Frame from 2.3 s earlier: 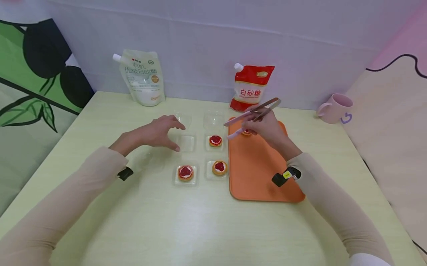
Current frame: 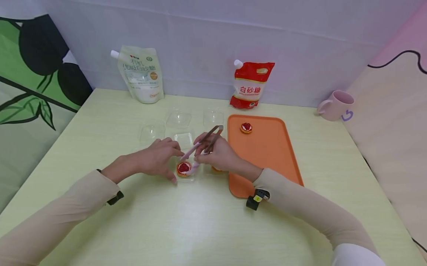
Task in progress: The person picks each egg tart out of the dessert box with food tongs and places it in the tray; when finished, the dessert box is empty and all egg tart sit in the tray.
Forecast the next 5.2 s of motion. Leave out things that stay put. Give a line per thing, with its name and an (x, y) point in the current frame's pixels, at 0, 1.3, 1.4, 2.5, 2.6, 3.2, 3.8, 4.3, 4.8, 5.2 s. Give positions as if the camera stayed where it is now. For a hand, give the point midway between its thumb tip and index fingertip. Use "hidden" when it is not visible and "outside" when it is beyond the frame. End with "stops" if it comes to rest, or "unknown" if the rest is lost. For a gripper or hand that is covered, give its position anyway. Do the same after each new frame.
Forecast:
pink-tipped metal food tongs: (204, 146) (198, 143) (198, 143) (214, 131) (220, 126) (259, 107) (285, 109) (287, 114) (287, 113) (293, 110)
egg tart with red topping: (184, 168) (181, 164) (181, 164) (194, 150) (198, 144) (235, 121) (264, 119) (266, 126) stops
right hand: (189, 152) (184, 150) (184, 150) (199, 136) (205, 130) (244, 107) (271, 109) (272, 115) (273, 114) (279, 111)

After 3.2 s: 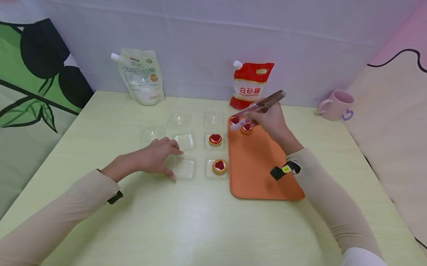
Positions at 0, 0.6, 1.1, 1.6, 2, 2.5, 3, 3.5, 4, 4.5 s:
pink-tipped metal food tongs: (259, 108) (285, 109) (286, 114) (287, 114) (293, 110) (290, 110) (280, 110) (261, 111) (246, 115) (238, 119)
egg tart with red topping: (235, 121) (264, 120) (266, 127) stops
left hand: (174, 165) (174, 165) (174, 165) (174, 165) (174, 166) (178, 149) (198, 137) (206, 138) stops
right hand: (244, 108) (270, 109) (272, 115) (273, 114) (279, 111) (274, 110) (264, 109) (247, 112) (231, 118) (225, 121)

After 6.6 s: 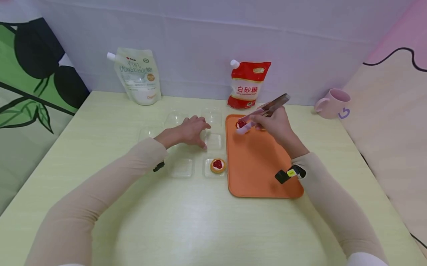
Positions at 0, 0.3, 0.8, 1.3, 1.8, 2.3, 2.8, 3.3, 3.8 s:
pink-tipped metal food tongs: (264, 112) (268, 118) (265, 122) (266, 122) (266, 121) (269, 117) (270, 117) (258, 123) (244, 138)
egg tart with red topping: (242, 126) (247, 132) (246, 137) stops
left hand: (203, 139) (203, 138) (203, 138) (203, 139) (203, 138) (203, 138) (204, 136) (206, 155) (206, 165)
right hand: (249, 112) (253, 119) (252, 124) (252, 125) (253, 123) (254, 118) (254, 119) (242, 126) (229, 142)

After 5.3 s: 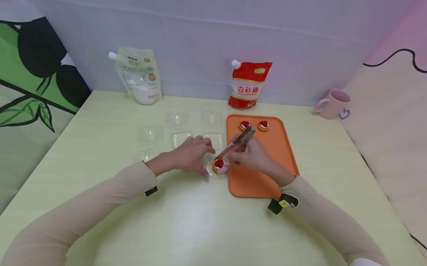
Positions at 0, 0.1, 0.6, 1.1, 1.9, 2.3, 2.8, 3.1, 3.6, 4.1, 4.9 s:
pink-tipped metal food tongs: (236, 146) (237, 145) (255, 129) (278, 120) (285, 125) (285, 126) (286, 125) (291, 122) (298, 113) (294, 97) (285, 105)
egg tart with red topping: (220, 165) (220, 164) (233, 146) (253, 134) (264, 138) stops
right hand: (222, 150) (223, 149) (239, 133) (260, 122) (270, 126) (271, 127) (271, 126) (274, 122) (284, 110) (320, 96) (280, 108)

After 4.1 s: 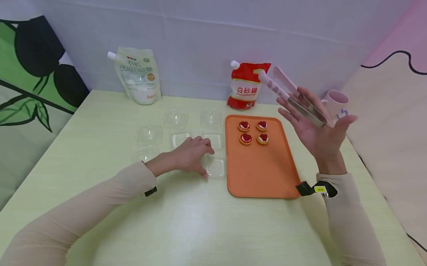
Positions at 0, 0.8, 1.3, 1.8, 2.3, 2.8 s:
pink-tipped metal food tongs: (294, 97) (285, 105) (293, 118) (302, 139) (302, 146) (304, 146)
right hand: (319, 96) (280, 108) (287, 120) (295, 140) (296, 147) (298, 145)

